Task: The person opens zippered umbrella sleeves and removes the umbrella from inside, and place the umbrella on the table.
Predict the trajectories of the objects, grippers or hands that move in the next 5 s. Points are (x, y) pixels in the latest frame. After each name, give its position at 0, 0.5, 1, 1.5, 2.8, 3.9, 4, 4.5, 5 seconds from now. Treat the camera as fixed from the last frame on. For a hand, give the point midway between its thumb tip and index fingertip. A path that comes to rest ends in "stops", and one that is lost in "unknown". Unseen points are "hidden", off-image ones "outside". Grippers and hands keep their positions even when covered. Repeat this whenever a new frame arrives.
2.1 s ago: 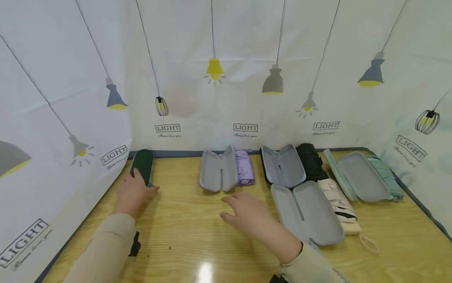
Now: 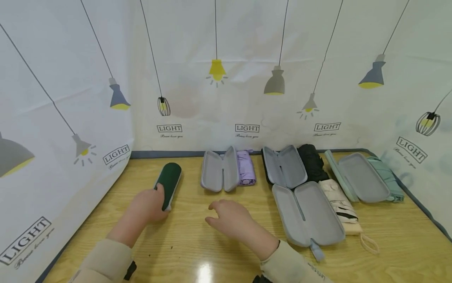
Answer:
dark green zippered umbrella case: (167, 186) (169, 193) (170, 194) (172, 198) (203, 211) (210, 218) (211, 219) (213, 222) (213, 224)
left hand: (168, 195) (168, 200) (173, 183) (174, 191) (200, 205) (199, 207) (200, 208) (199, 211) (197, 214)
right hand: (210, 211) (208, 213) (205, 214) (202, 218) (216, 219) (227, 218) (229, 218) (235, 209) (233, 207)

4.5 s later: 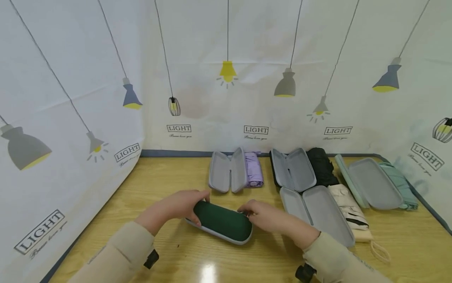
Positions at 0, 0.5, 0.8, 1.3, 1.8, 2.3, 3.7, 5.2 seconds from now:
dark green zippered umbrella case: (220, 222) (220, 224) (221, 224) (223, 221) (226, 219) (228, 217) (237, 217) (245, 219)
left hand: (207, 211) (205, 213) (205, 213) (207, 213) (208, 214) (211, 214) (220, 222) (242, 226)
right hand: (243, 211) (241, 208) (241, 204) (251, 209) (257, 218) (255, 224) (258, 228) (262, 229)

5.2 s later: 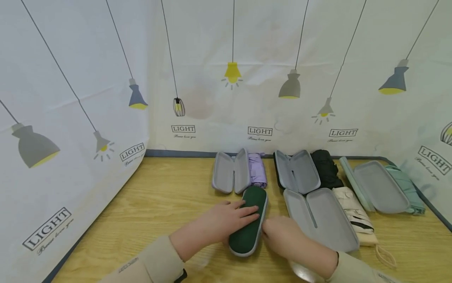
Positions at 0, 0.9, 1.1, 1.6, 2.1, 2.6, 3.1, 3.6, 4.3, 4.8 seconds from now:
dark green zippered umbrella case: (249, 220) (258, 221) (261, 223) (266, 227) (262, 229) (256, 230) (246, 227) (241, 224) (244, 219) (248, 219)
left hand: (245, 227) (257, 230) (261, 230) (265, 219) (251, 206) (242, 206) (233, 205) (222, 208) (224, 209) (227, 216)
right hand: (265, 230) (272, 257) (272, 263) (288, 267) (298, 261) (292, 255) (281, 246) (279, 232) (276, 238) (262, 234)

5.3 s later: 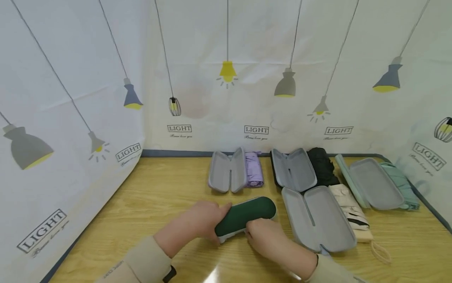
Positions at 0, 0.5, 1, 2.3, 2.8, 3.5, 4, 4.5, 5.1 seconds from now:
dark green zippered umbrella case: (243, 218) (243, 218) (244, 216) (217, 222) (213, 221) (212, 221) (217, 222) (220, 223) (220, 223)
left hand: (226, 220) (231, 224) (236, 218) (213, 213) (208, 208) stops
right hand: (249, 231) (247, 234) (243, 228) (223, 229) (222, 225) (205, 232) (217, 230) (224, 234) (210, 228)

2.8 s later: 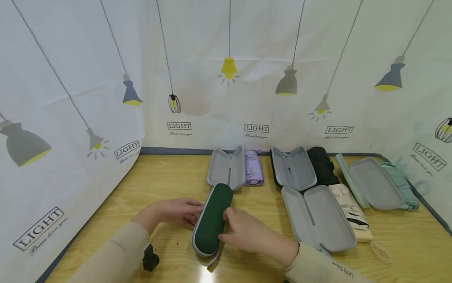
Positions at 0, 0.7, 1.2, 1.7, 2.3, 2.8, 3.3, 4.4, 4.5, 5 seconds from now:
dark green zippered umbrella case: (213, 220) (212, 220) (216, 221) (220, 222) (220, 222) (221, 222) (224, 223) (218, 232) stops
dark green folded umbrella: hidden hidden (211, 220) (211, 220) (211, 220) (213, 220) (217, 223) (250, 202) (258, 203) (261, 212)
left hand: (207, 207) (208, 207) (207, 209) (207, 208) (207, 208) (206, 208) (206, 215) (204, 218) stops
right hand: (222, 224) (205, 231) (216, 229) (224, 233) (210, 227) (207, 235) (214, 237) (248, 214) (255, 212) (260, 219)

